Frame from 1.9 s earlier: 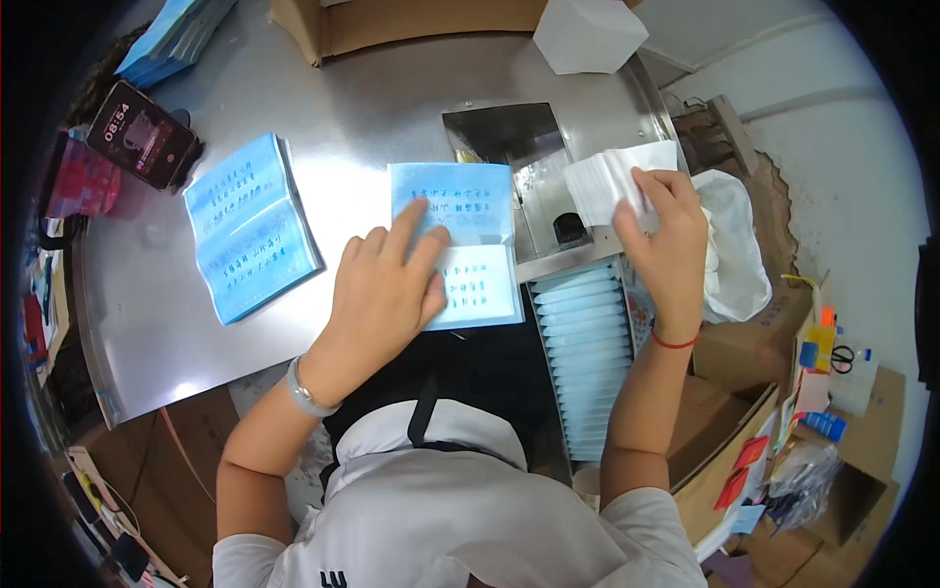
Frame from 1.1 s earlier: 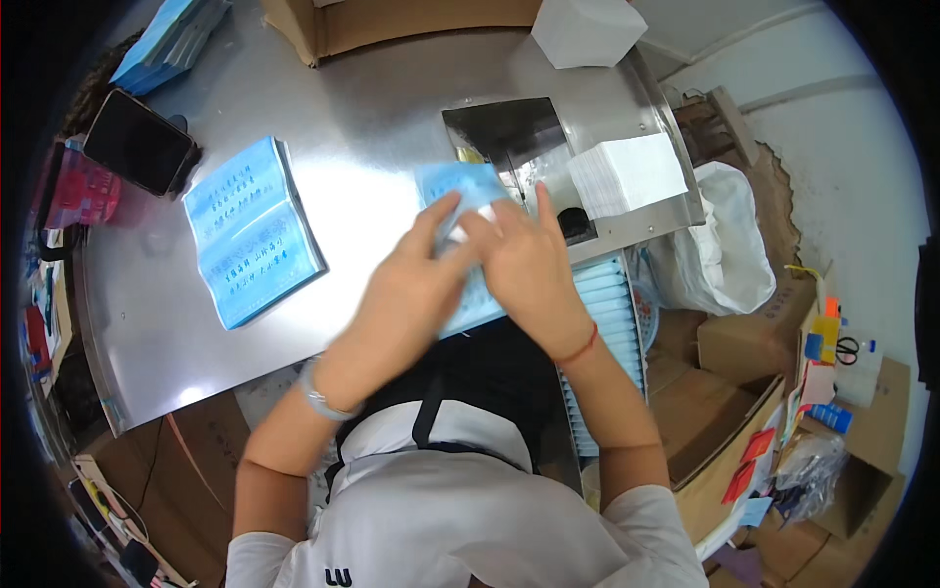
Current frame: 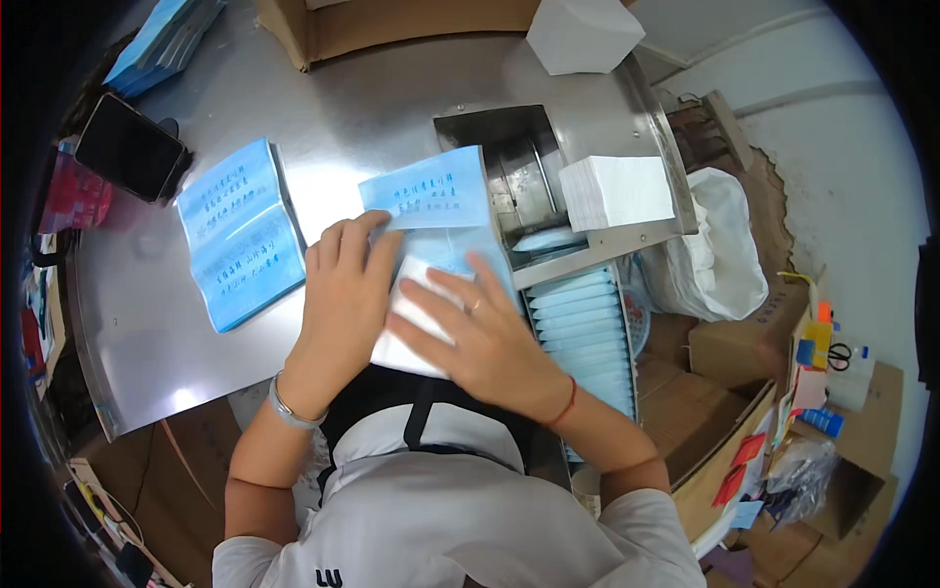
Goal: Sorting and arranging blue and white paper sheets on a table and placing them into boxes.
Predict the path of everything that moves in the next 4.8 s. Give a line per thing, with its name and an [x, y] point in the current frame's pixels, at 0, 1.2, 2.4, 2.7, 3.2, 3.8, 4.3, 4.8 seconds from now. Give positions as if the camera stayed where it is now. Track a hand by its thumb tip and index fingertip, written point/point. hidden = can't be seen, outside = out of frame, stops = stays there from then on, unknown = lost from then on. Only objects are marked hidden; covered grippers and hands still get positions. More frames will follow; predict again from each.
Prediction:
blue printed plastic sleeve: [436, 243] [472, 171] hidden hidden hidden hidden hidden hidden
blue printed plastic sleeve: [239, 231] [239, 231] [436, 239] [432, 237] [462, 199] [539, 199] hidden hidden
blue printed plastic sleeve: hidden hidden [241, 230] [241, 230] [241, 230] [245, 225] [422, 237] [438, 237]
folded white tissues: hidden hidden hidden [617, 186] [485, 205] hidden hidden hidden
folded white tissues: hidden hidden hidden hidden hidden [614, 187] [428, 287] hidden
left hand: [388, 286]/[389, 237] [504, 331]/[548, 289] [422, 302]/[439, 266] [457, 276]/[443, 216] [460, 279]/[488, 220] [247, 246]/[229, 240] [402, 296]/[396, 247] [437, 279]/[428, 224]
right hand: [429, 344]/[402, 322] [488, 197]/[489, 190] [506, 238]/[499, 217] [597, 207]/[608, 182] [468, 221]/[460, 199] [597, 205]/[602, 188] [441, 311]/[428, 289] [589, 205]/[594, 186]

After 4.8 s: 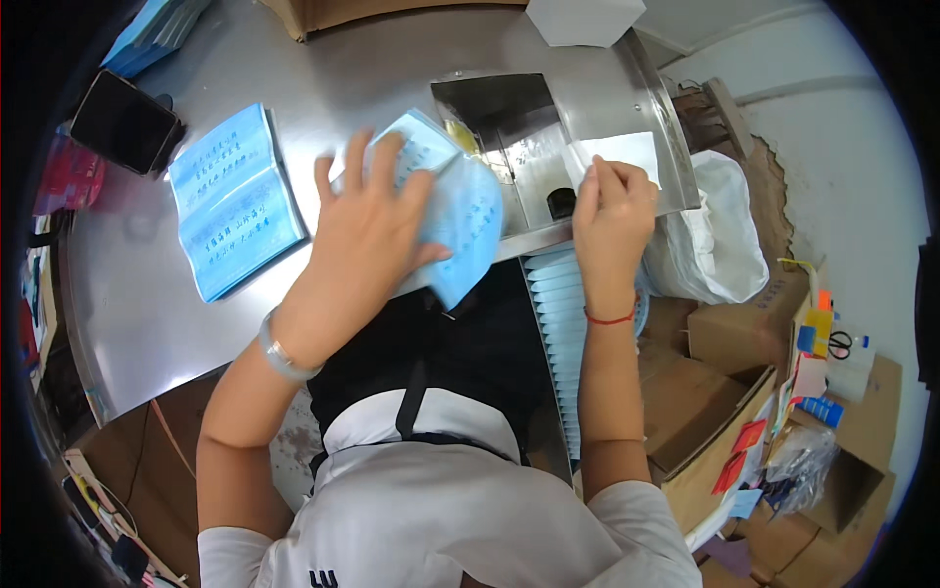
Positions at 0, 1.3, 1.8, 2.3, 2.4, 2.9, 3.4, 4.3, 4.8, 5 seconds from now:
blue printed plastic sleeve: [435, 206] [540, 172] hidden hidden hidden hidden hidden hidden hidden hidden
blue printed plastic sleeve: [233, 198] [447, 222] [426, 208] [443, 207] [458, 210] [428, 218] [486, 153] hidden hidden hidden
stack of white tissues: [583, 19] [583, 19] [583, 19] [583, 19] [583, 19] [583, 19] [583, 19] [583, 19] [631, 140] [629, 153]
folded white tissues: hidden [605, 164] [424, 219] [451, 242] [456, 247] hidden hidden hidden hidden hidden
folded white tissues: hidden hidden hidden [611, 169] [615, 163] [517, 157] hidden hidden hidden hidden
left hand: [433, 249]/[425, 191] [441, 259]/[429, 226] [410, 266]/[423, 242] [450, 237]/[427, 190] [433, 237]/[416, 200] [365, 229]/[392, 193] [441, 270]/[455, 233] [446, 290]/[432, 289] [278, 230]/[242, 174] [242, 222]/[226, 212]
right hand: [591, 175]/[596, 157] [604, 177]/[603, 148] [473, 218]/[451, 194] [590, 180]/[598, 163] [588, 179]/[595, 163] [502, 205]/[512, 193] [519, 160]/[518, 150] outside [627, 143]/[640, 131] [640, 149]/[647, 135]

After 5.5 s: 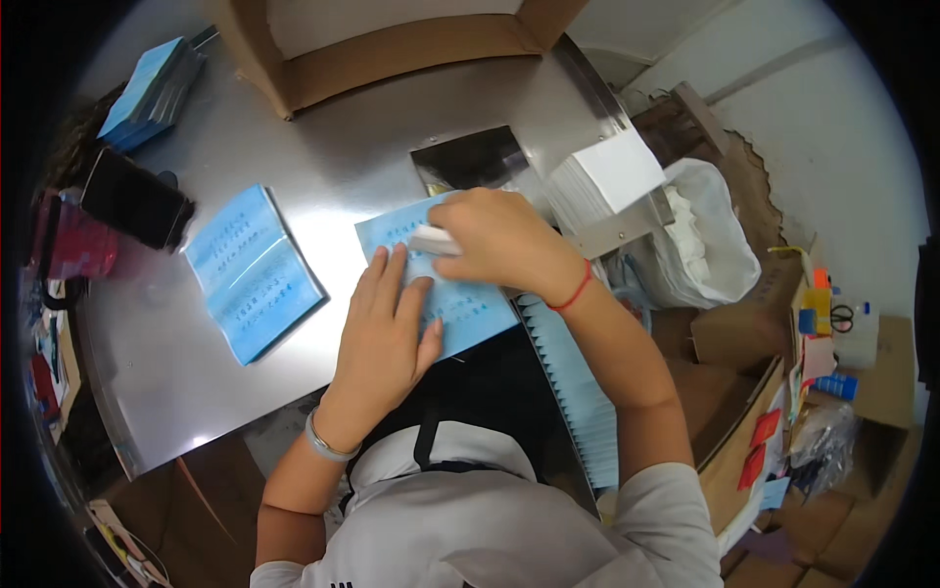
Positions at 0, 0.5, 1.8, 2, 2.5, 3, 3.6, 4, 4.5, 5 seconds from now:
blue printed plastic sleeve: [438, 275] [418, 263] [460, 204] [514, 208] [514, 208] hidden hidden hidden hidden hidden
blue printed plastic sleeve: [253, 272] [253, 272] [253, 272] [237, 276] [398, 270] [417, 269] [424, 259] [441, 231] [523, 243] hidden
blue printed plastic sleeve: hidden hidden hidden hidden [245, 271] [245, 271] [245, 271] [245, 271] [249, 262] [427, 273]
folded white tissues: [435, 241] [399, 270] hidden hidden hidden hidden hidden hidden hidden hidden
folded white tissues: hidden hidden hidden [608, 177] [611, 179] [400, 267] hidden hidden hidden hidden
folded white tissues: hidden hidden hidden hidden hidden hidden [594, 180] [458, 231] hidden hidden
folded white tissues: hidden hidden hidden hidden hidden hidden hidden hidden [592, 181] [590, 213]
left hand: [422, 318]/[417, 280] [400, 314]/[399, 291] [472, 352]/[502, 309] [321, 296]/[299, 250] [375, 286]/[364, 277] [408, 321]/[407, 291] [443, 299]/[417, 255] [442, 306]/[470, 250] [271, 279]/[235, 253] [429, 315]/[419, 280]
right hand: [453, 254]/[451, 225] [439, 268]/[424, 250] [466, 228]/[466, 229] [572, 202]/[580, 188] [599, 203]/[601, 174] [449, 269]/[426, 244] [594, 207]/[596, 177] [447, 252]/[438, 229] [570, 197]/[578, 181] [559, 233]/[562, 194]

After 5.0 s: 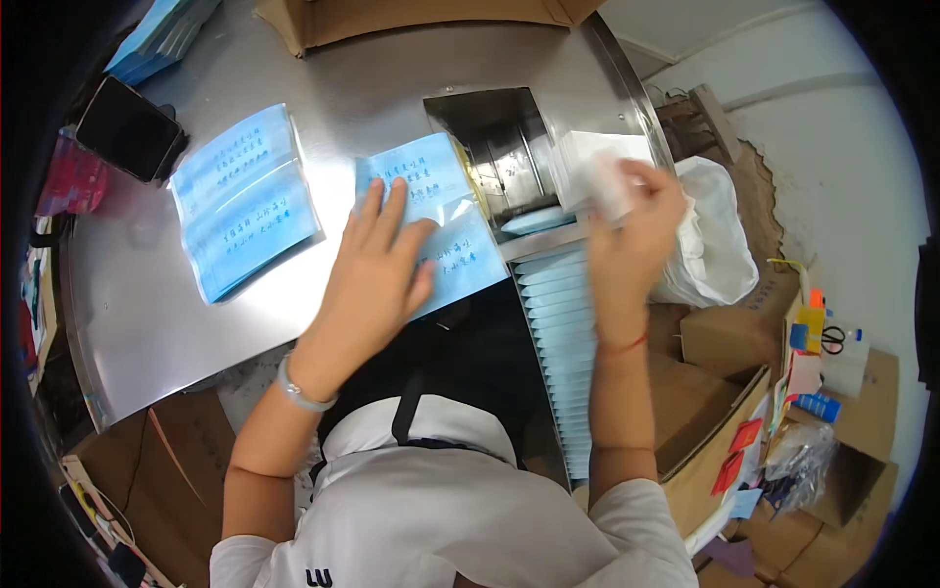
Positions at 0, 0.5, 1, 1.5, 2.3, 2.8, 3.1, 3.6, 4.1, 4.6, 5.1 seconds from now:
blue printed plastic sleeve: [432, 225] [427, 223] [454, 230] [458, 171] [542, 206] hidden hidden hidden hidden hidden hidden
blue printed plastic sleeve: [245, 200] [245, 200] [245, 200] [245, 200] [429, 231] [423, 220] [437, 216] [438, 212] [540, 205] hidden hidden
blue printed plastic sleeve: hidden hidden hidden hidden [238, 202] [238, 202] [238, 202] [238, 202] [235, 195] [454, 231] [444, 192]
folded white tissues: [613, 185] [418, 203] hidden hidden hidden hidden hidden hidden hidden hidden hidden
folded white tissues: hidden hidden hidden hidden [612, 158] [423, 235] hidden hidden hidden hidden hidden
folded white tissues: hidden hidden hidden hidden hidden hidden [611, 159] [430, 256] hidden hidden hidden
folded white tissues: hidden hidden hidden hidden hidden hidden hidden hidden [613, 163] [527, 208] [420, 152]
left hand: [428, 272]/[423, 232] [404, 263]/[418, 222] [439, 272]/[425, 223] [467, 285]/[517, 243] [423, 265]/[408, 233] [414, 270]/[415, 241] [434, 255]/[426, 212] [395, 259]/[425, 194] [230, 224]/[209, 213] [414, 272]/[418, 221] [434, 241]/[422, 193]
right hand: [578, 201]/[586, 161] [564, 189]/[567, 163] [605, 184]/[610, 158] [473, 188]/[476, 184] [606, 185]/[615, 155] [473, 218]/[464, 192] [590, 179]/[601, 154] [457, 260]/[432, 235] [577, 167]/[584, 152] [542, 237]/[528, 206] [585, 181]/[592, 157]

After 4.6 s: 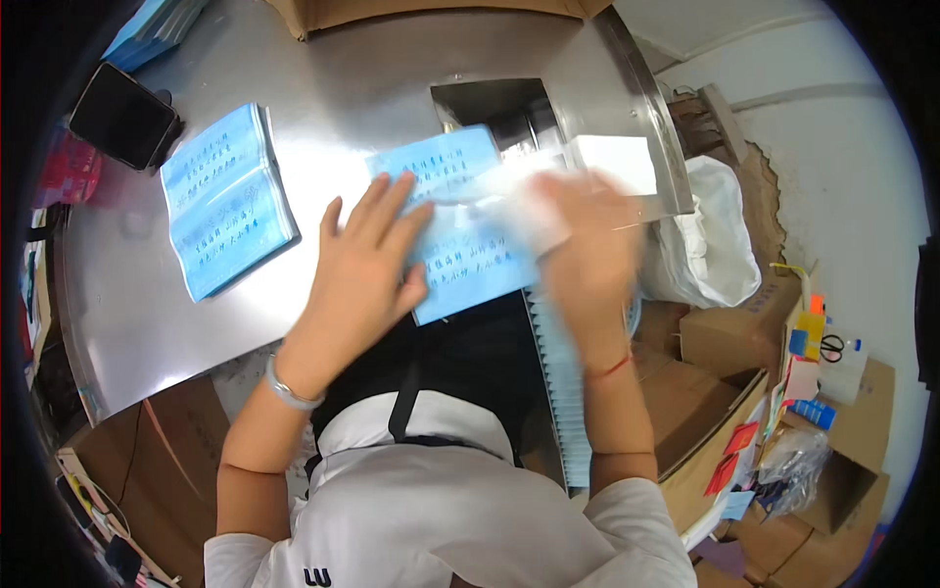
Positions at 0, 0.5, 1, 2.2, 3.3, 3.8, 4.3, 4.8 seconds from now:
blue printed plastic sleeve: [452, 225] [442, 185] [438, 208] hidden hidden hidden hidden hidden
blue printed plastic sleeve: [226, 198] [226, 198] [226, 198] [435, 219] [437, 223] stops
folded white tissues: [529, 203] [418, 143] hidden hidden hidden hidden hidden hidden
folded white tissues: hidden [615, 157] [428, 251] hidden hidden hidden hidden hidden
folded white tissues: hidden hidden hidden [542, 220] [661, 177] [616, 183] stops
left hand: [411, 266]/[415, 214] [431, 234]/[419, 185] [383, 246]/[418, 186] [387, 261]/[389, 208] [389, 263]/[401, 227] [390, 264]/[399, 229] [389, 263]/[389, 226] [389, 268]/[413, 231]
right hand: [543, 233]/[530, 200] [589, 175]/[596, 151] [452, 261]/[435, 230] [557, 240]/[541, 198] [635, 208]/[641, 166] [584, 195]/[599, 180] [591, 195]/[601, 180] [600, 209]/[605, 181]

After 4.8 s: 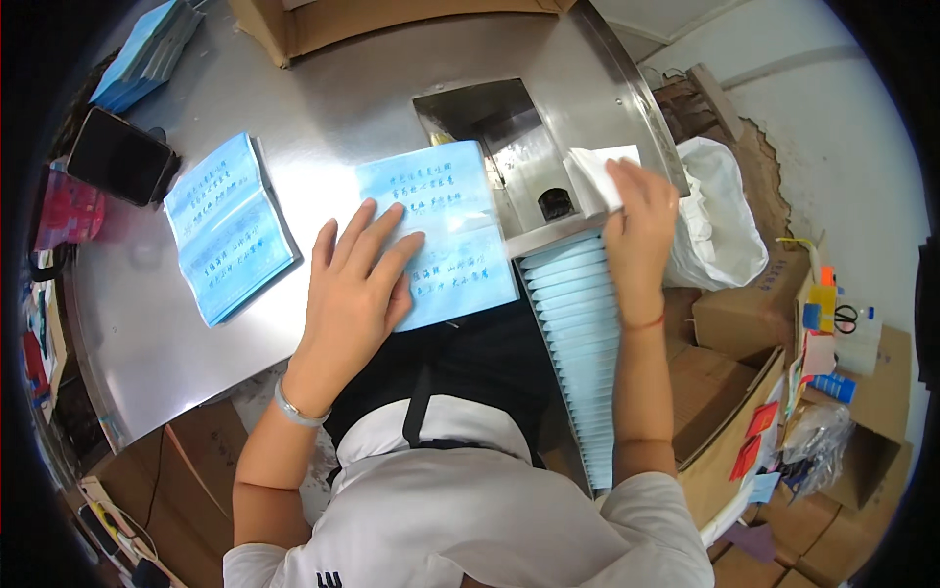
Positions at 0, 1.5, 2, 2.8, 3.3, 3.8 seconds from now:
blue printed plastic sleeve: [436, 235] [463, 150] [529, 170] hidden hidden hidden
blue printed plastic sleeve: [228, 226] [228, 226] [313, 209] [380, 221] [396, 238] [396, 238]
folded white tissues: hidden hidden [608, 165] [369, 205] [370, 214] [370, 214]
left hand: [391, 280]/[410, 243] [463, 297]/[484, 239] [299, 244]/[281, 242] [381, 277]/[364, 238] outside outside
right hand: [593, 203]/[595, 175] [470, 174]/[473, 165] [584, 188]/[597, 172] [400, 227]/[382, 214] outside outside

